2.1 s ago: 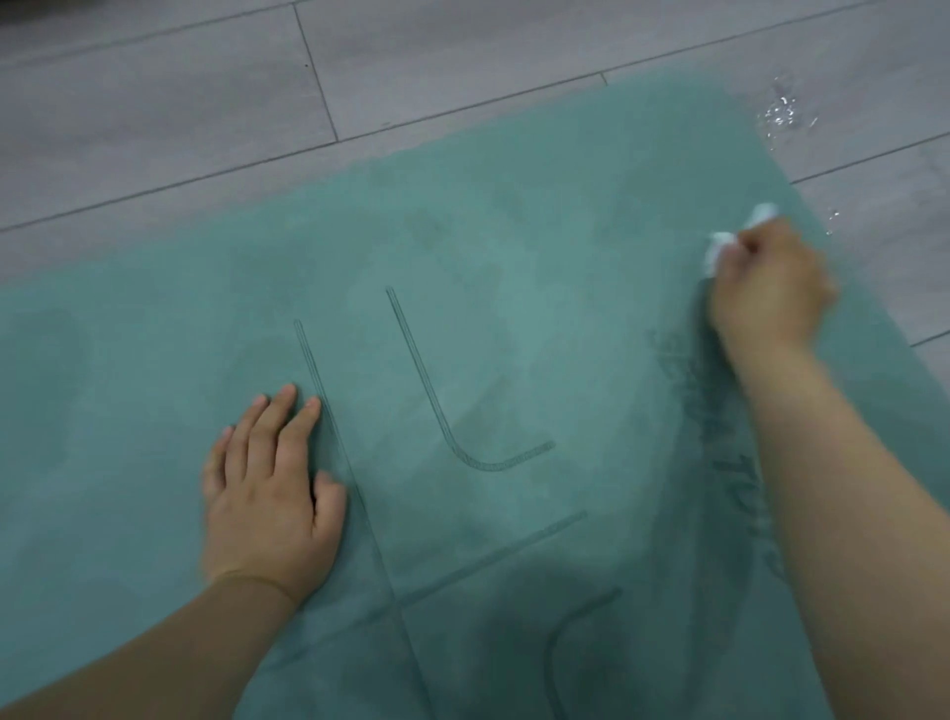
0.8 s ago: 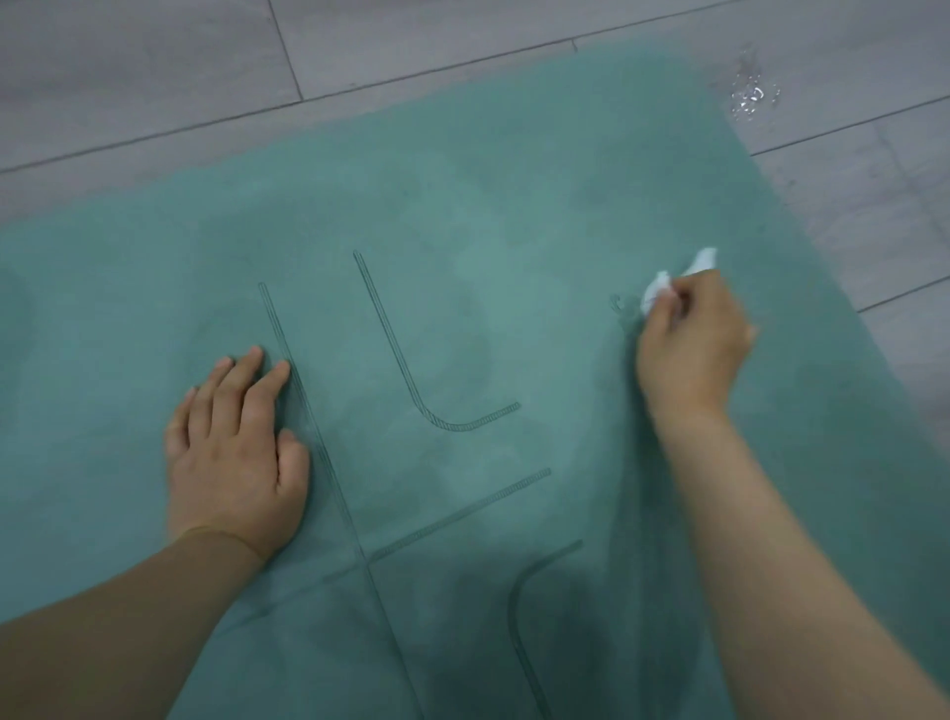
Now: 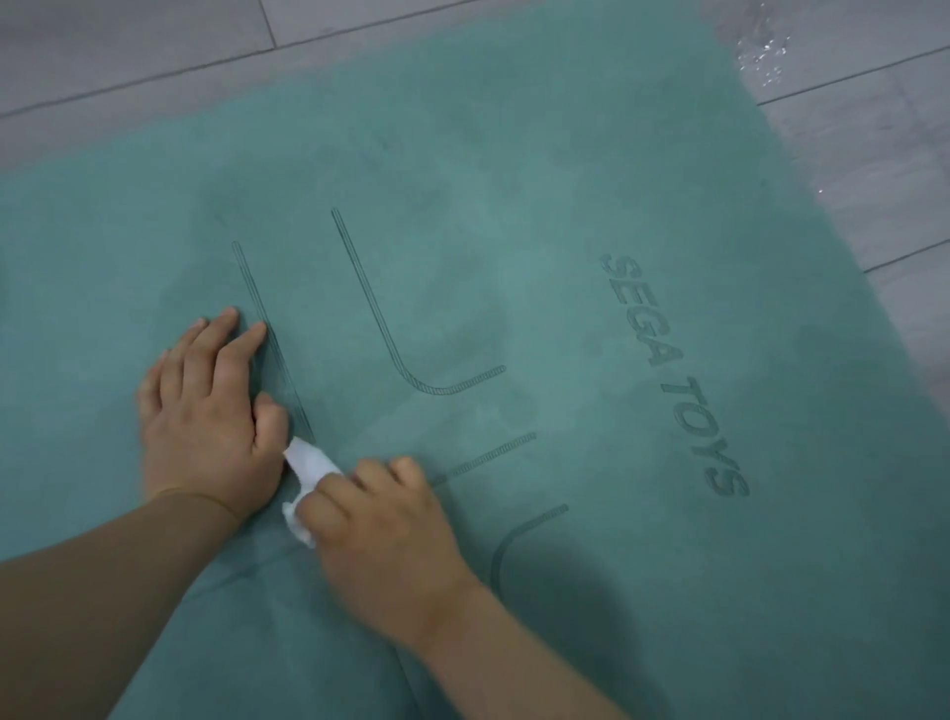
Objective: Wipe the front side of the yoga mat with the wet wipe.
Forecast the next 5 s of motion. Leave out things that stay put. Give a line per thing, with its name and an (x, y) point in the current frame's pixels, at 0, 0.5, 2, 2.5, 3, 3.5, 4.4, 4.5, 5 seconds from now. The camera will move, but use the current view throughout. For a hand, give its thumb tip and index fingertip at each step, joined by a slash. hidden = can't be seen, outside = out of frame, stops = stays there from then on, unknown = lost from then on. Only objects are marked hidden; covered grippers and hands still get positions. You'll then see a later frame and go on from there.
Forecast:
crumpled white wet wipe: (309, 482) (390, 456) (240, 174) (287, 65) (295, 171) (428, 354) (398, 49) (432, 196) (470, 29)
right hand: (333, 514)/(315, 517) (406, 495)/(396, 505) (248, 182)/(257, 180) (285, 68)/(303, 76) (313, 182)/(316, 174) (451, 336)/(459, 341) (421, 63)/(422, 59) (455, 214)/(451, 209) (489, 50)/(488, 48)

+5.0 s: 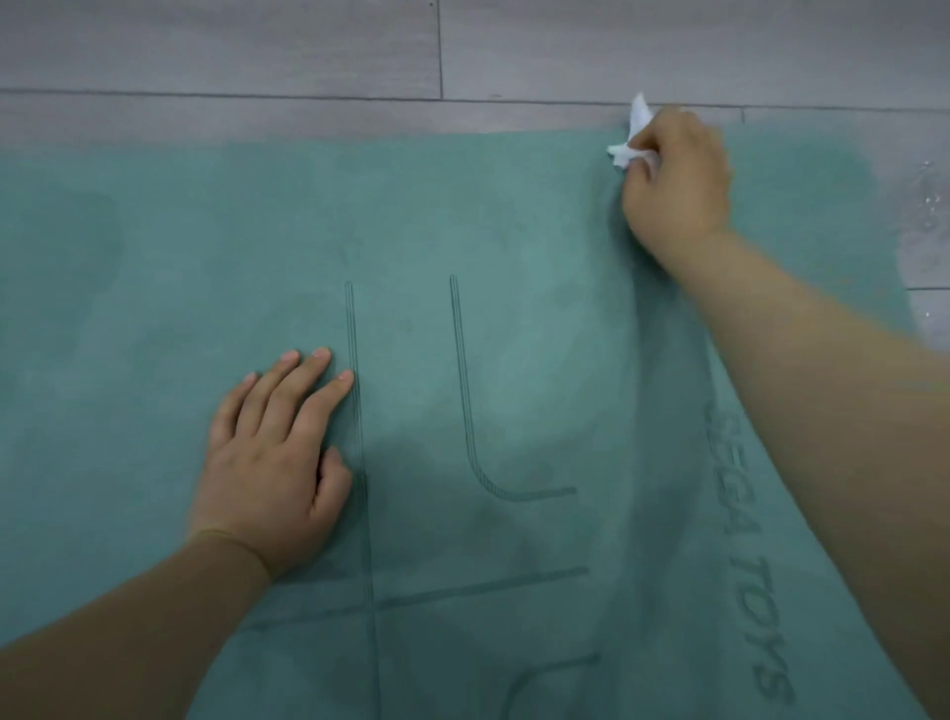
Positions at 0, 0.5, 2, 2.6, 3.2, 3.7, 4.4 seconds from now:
crumpled white wet wipe: (635, 135) (633, 481) (689, 568) (697, 578) (742, 560) (771, 352) (860, 423)
left hand: (330, 446)/(336, 376) (331, 451)/(331, 379) (550, 413)/(534, 342) stops
right hand: (649, 162)/(645, 156) (644, 521)/(632, 502) (721, 572)/(731, 585) (744, 593)/(743, 599) (795, 570)/(783, 570) (787, 377)/(773, 354) (865, 461)/(849, 443)

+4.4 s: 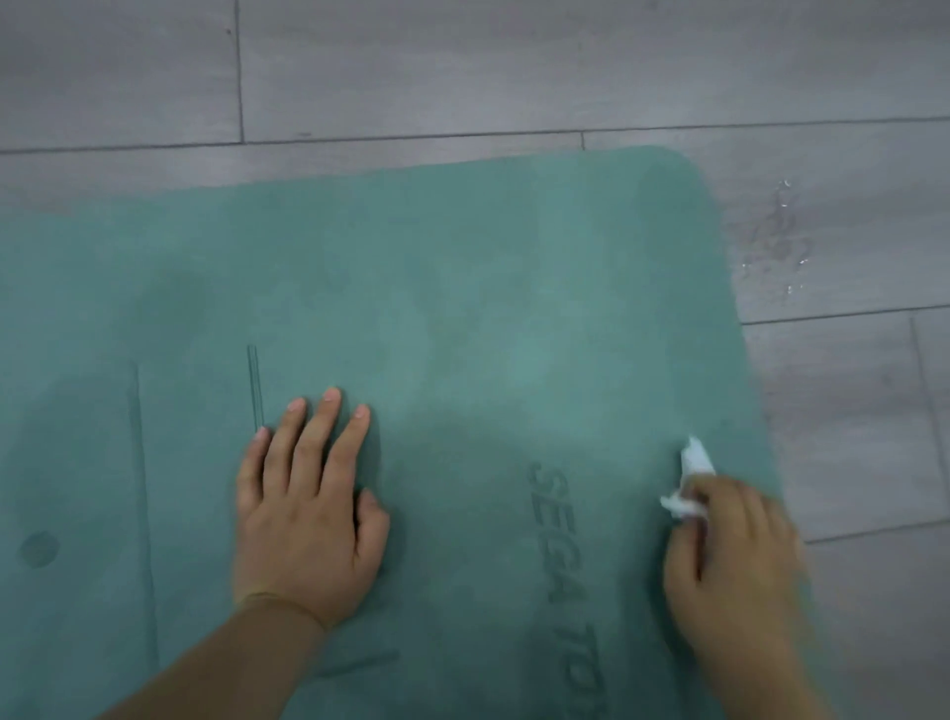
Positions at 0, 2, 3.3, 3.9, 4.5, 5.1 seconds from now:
crumpled white wet wipe: (690, 480) (397, 581) outside outside outside outside
left hand: (362, 490)/(351, 408) (343, 496)/(353, 417) outside outside outside outside
right hand: (688, 523)/(682, 499) (376, 622)/(380, 593) outside outside outside outside

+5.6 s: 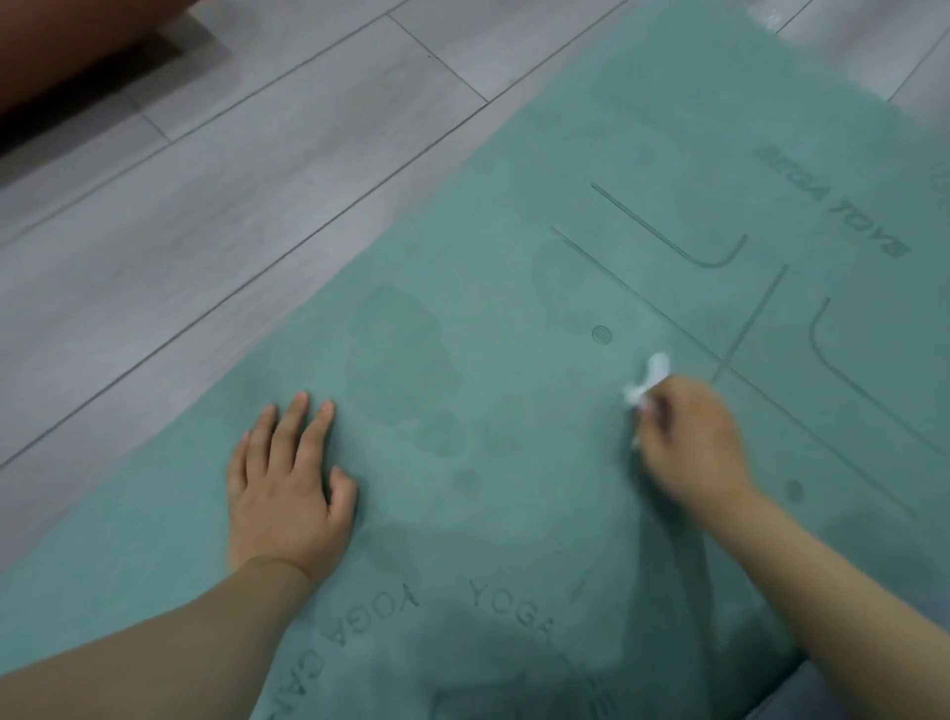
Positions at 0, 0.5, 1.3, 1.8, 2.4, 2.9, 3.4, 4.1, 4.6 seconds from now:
crumpled white wet wipe: (647, 384) (664, 322) (423, 600) (413, 524) (364, 516) (379, 424) (401, 315) (328, 374) (291, 364)
left hand: (335, 470)/(320, 410) (336, 471)/(321, 411) (335, 471)/(321, 412) (337, 471)/(322, 412) (336, 475)/(324, 417) (336, 475)/(327, 416) (334, 474)/(326, 418) (335, 479)/(324, 430) (337, 480)/(325, 433)
right hand: (650, 399)/(653, 413) (658, 336)/(659, 347) (457, 611)/(461, 615) (440, 538)/(436, 536) (391, 535)/(381, 523) (392, 440)/(395, 437) (401, 322)/(420, 329) (341, 395)/(348, 392) (310, 388)/(309, 387)

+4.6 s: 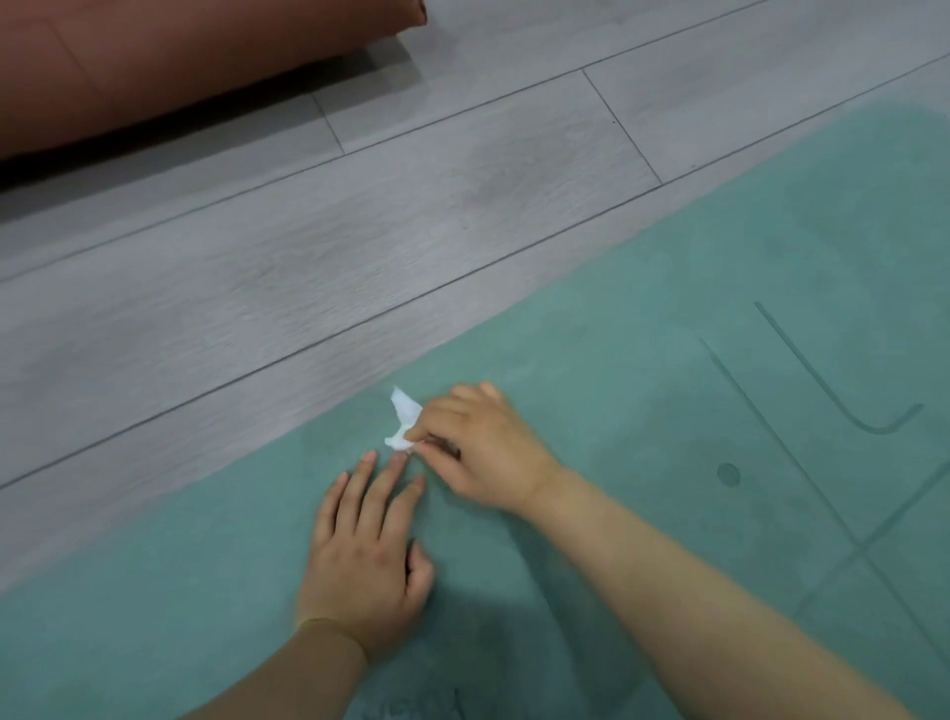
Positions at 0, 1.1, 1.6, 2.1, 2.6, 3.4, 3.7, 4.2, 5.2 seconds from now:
crumpled white wet wipe: (404, 419) (423, 338) (545, 662) (422, 392) (606, 629) (636, 560) (487, 328) (618, 477) (645, 409)
right hand: (416, 449)/(415, 447) (428, 359)/(434, 359) (558, 700)/(564, 708) (429, 409)/(429, 408) (607, 662)/(607, 670) (628, 592)/(625, 591) (490, 356)/(493, 355) (608, 502)/(608, 509) (640, 432)/(645, 436)

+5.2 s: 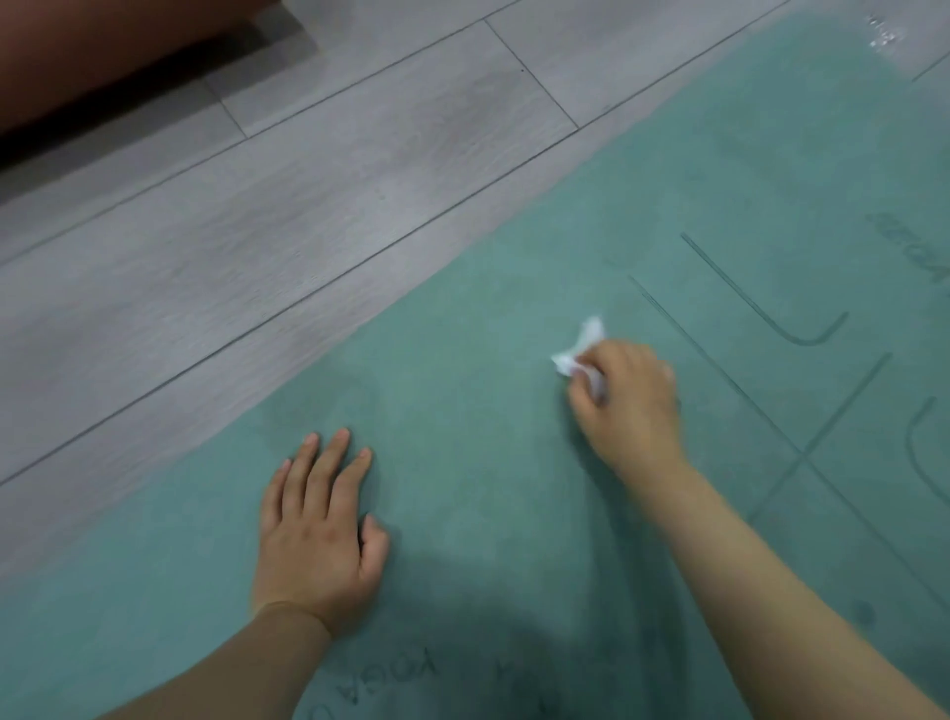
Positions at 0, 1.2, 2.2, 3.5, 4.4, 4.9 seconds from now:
crumpled white wet wipe: (582, 353) (508, 225) (711, 388) (800, 449) (391, 381) (436, 576)
right hand: (579, 376)/(587, 380) (511, 243)/(509, 245) (701, 397)/(705, 421) (779, 460)/(769, 470) (398, 408)/(399, 406) (442, 619)/(432, 617)

